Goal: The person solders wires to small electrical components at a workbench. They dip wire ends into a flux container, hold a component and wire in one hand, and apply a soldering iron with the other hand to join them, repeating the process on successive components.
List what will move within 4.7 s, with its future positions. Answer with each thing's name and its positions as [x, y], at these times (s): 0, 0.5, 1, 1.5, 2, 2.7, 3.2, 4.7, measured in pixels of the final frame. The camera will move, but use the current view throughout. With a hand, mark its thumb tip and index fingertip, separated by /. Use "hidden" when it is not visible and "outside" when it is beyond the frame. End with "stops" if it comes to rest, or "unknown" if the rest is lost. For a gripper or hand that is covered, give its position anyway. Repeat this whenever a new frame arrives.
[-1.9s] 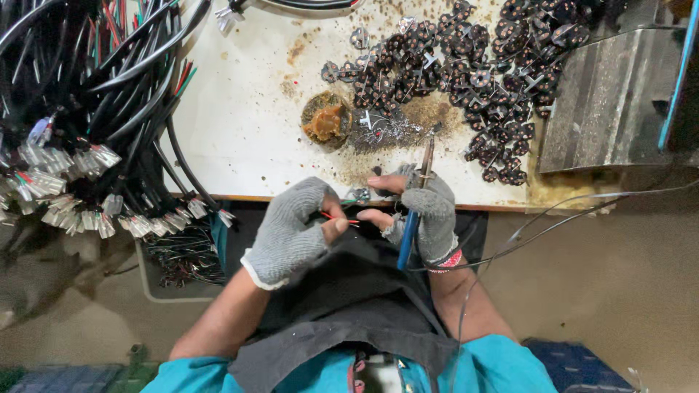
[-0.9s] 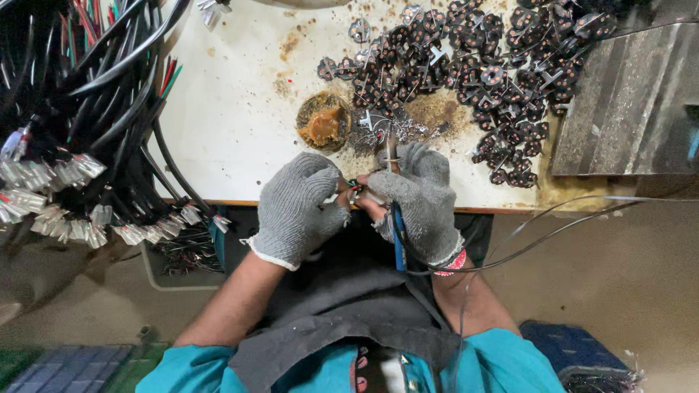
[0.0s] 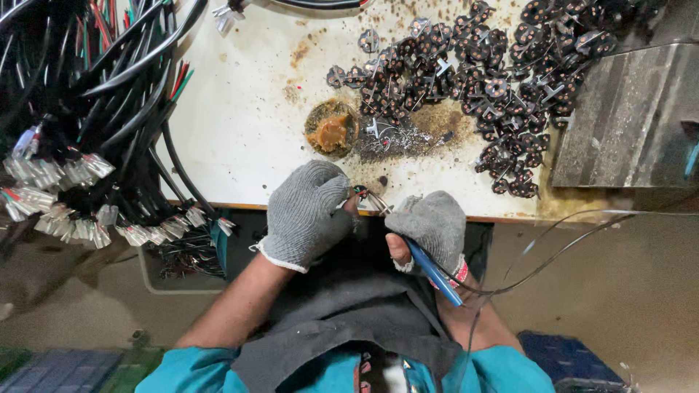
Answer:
blue-handled soldering iron: [415, 251] [407, 257] [409, 253] [416, 253] [413, 255] [413, 248] [417, 244] [435, 214]
right hand: [384, 235]/[391, 223] [391, 240]/[384, 226] [390, 245]/[387, 224] [388, 246]/[383, 229] [396, 237]/[385, 225] [394, 232]/[389, 212] [393, 227]/[395, 214] [400, 193]/[432, 179]

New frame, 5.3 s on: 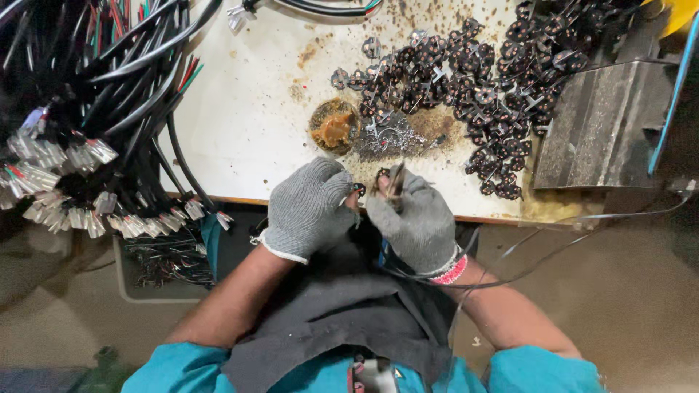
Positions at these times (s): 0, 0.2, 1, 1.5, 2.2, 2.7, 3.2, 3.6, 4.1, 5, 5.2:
blue-handled soldering iron: [391, 213] [400, 209] [407, 206] [406, 204] [411, 196] [411, 201] [409, 196] [438, 219] [420, 243] [422, 265] [436, 264]
black cable with red and green wires: [336, 203] [335, 201] [337, 199] [341, 197] [340, 159] hidden hidden hidden hidden hidden hidden
black cable with red and green wires: [176, 147] [176, 147] [176, 147] [176, 147] [176, 147] [176, 147] [194, 146] [318, 227] [340, 248] [342, 246] [332, 251]
small round black component: [358, 190] [359, 188] [358, 187] [362, 188] [418, 94] hidden hidden hidden hidden hidden hidden
left hand: [356, 193]/[347, 187] [353, 191]/[348, 186] [353, 194]/[346, 187] [348, 198]/[346, 186] [318, 166]/[312, 155] [376, 281]/[374, 274] [208, 147]/[180, 115] [298, 246]/[306, 223] [363, 257]/[352, 241] [367, 253]/[365, 237] [353, 255]/[360, 225]
right hand: [376, 202]/[369, 197] [391, 190]/[382, 185] [388, 182]/[378, 172] [390, 188]/[386, 172] [376, 189]/[396, 172] [373, 192]/[400, 177] [370, 190]/[392, 175] [375, 221]/[392, 196] [363, 242]/[368, 235] [390, 250]/[376, 243] [386, 249]/[390, 258]

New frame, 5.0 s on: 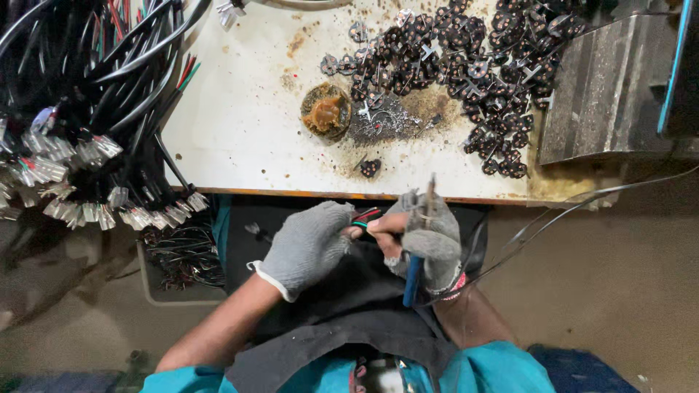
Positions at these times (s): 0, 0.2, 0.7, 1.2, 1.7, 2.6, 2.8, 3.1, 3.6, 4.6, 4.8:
blue-handled soldering iron: [421, 242] [434, 240] [428, 221] [427, 218] [427, 205] [391, 189] [426, 187] [413, 204] [413, 220] [407, 225] [413, 222]
black cable with red and green wires: [339, 227] [327, 232] [328, 229] [333, 224] [315, 216] [282, 165] [321, 177] [330, 173] [336, 168] [331, 170] [331, 171]
left hand: [365, 235]/[364, 220] [350, 236]/[358, 208] [358, 229]/[349, 222] [360, 225]/[355, 218] [337, 197]/[325, 199] [314, 161]/[301, 164] [347, 180]/[338, 178] [351, 176]/[343, 173] [351, 176]/[342, 167] [352, 181]/[348, 163] [348, 182]/[344, 166]
right hand: [387, 229]/[372, 222] [382, 228]/[387, 236] [371, 217]/[376, 210] [374, 216]/[389, 210] [379, 196]/[386, 194] [364, 177]/[369, 161] [409, 189]/[401, 168] [394, 212]/[400, 177] [387, 209]/[387, 197] [383, 214]/[383, 200] [394, 209]/[392, 194]

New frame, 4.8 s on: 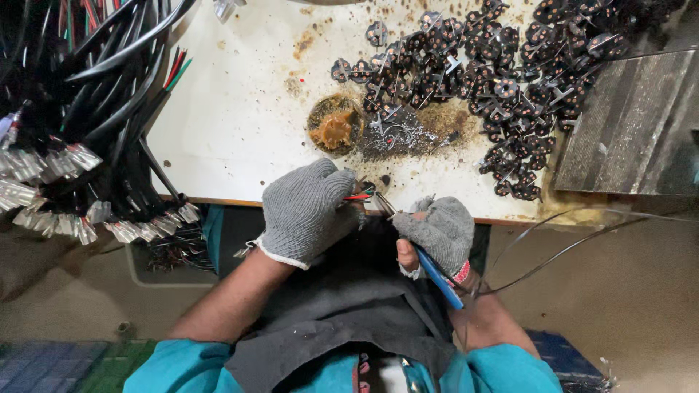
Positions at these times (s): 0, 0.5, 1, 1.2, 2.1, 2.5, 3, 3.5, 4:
blue-handled soldering iron: [418, 252] [408, 254] [412, 253] [417, 252] [419, 249] [426, 216] [420, 206] [429, 237] [428, 268]
black cable with red and green wires: [337, 204] [338, 203] [338, 205] [337, 204] [338, 203] [339, 203] [339, 203] [334, 223] [335, 255]
small round black component: [367, 189] [367, 189] [367, 189] [367, 189] [367, 189] [367, 187] [365, 187] [371, 193] [369, 219]
left hand: [353, 206]/[350, 191] [355, 203]/[352, 189] [354, 206]/[348, 193] [355, 206]/[348, 193] [355, 205]/[352, 189] [351, 207]/[346, 193] [358, 205]/[349, 193] [353, 221]/[350, 219] [360, 259]/[354, 251]
right hand: [399, 236]/[398, 220] [387, 242]/[381, 233] [391, 237]/[390, 225] [398, 235]/[397, 224] [391, 232]/[397, 220] [400, 196]/[412, 171] [365, 204]/[411, 180] [370, 223]/[382, 224] [379, 258]/[416, 245]

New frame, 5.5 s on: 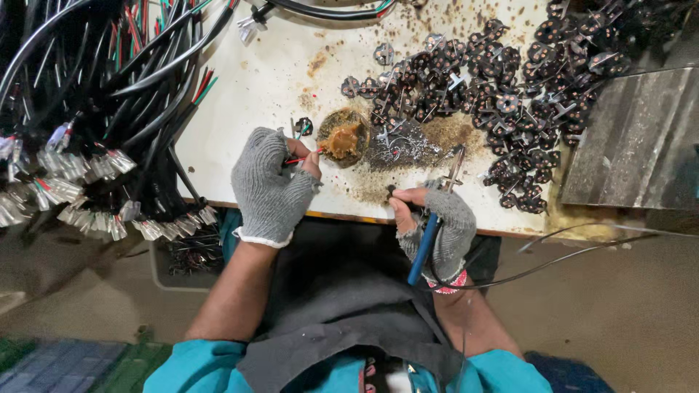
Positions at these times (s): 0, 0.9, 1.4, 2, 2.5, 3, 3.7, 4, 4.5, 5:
blue-handled soldering iron: [435, 218] [434, 244] [407, 234] [405, 231] [420, 263] [409, 266] [408, 265] [416, 264] [405, 268] [435, 269]
black cable with red and green wires: [286, 163] [344, 245] [335, 224] [340, 219] stops
small round black component: [304, 127] [385, 232] [366, 213] [367, 207] stops
left hand: [316, 155]/[299, 159] [368, 261]/[358, 255] [356, 223]/[346, 217] [360, 212]/[351, 208] stops
right hand: [397, 198]/[404, 195] [382, 233]/[398, 220] [369, 220]/[378, 201] [364, 223]/[379, 201] [389, 249]/[396, 236] [392, 249]/[383, 238] [387, 250]/[383, 235] [394, 249]/[389, 234] [386, 253]/[376, 241] [408, 258]/[417, 230]

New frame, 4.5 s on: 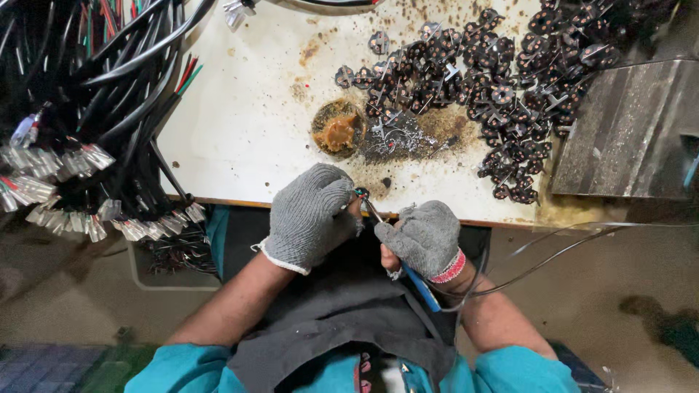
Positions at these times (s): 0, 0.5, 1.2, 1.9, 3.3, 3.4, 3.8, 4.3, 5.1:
blue-handled soldering iron: [402, 260] [434, 260] [475, 141] [445, 209] [423, 218] [413, 223] [432, 222] [424, 212] [418, 211]
black cable with red and green wires: [335, 210] [336, 212] [336, 213] [339, 211] [340, 211] [339, 213] [318, 227] hidden hidden
small round black component: [362, 193] [362, 196] [361, 197] [363, 196] [364, 197] [365, 198] [386, 202] hidden hidden
left hand: [359, 200]/[348, 199] [357, 200]/[347, 198] [356, 203]/[347, 199] [360, 203]/[351, 196] [358, 203]/[349, 198] [357, 206]/[347, 199] [340, 237]/[335, 201] [449, 90]/outside [167, 104]/[148, 99]
right hand: [381, 245]/[372, 234] [408, 250]/[416, 222] [451, 107]/[489, 94] [401, 193]/[430, 181] [382, 200]/[394, 184] [370, 217]/[380, 199] [381, 213]/[395, 193] [401, 193]/[403, 188] [383, 192]/[398, 180]

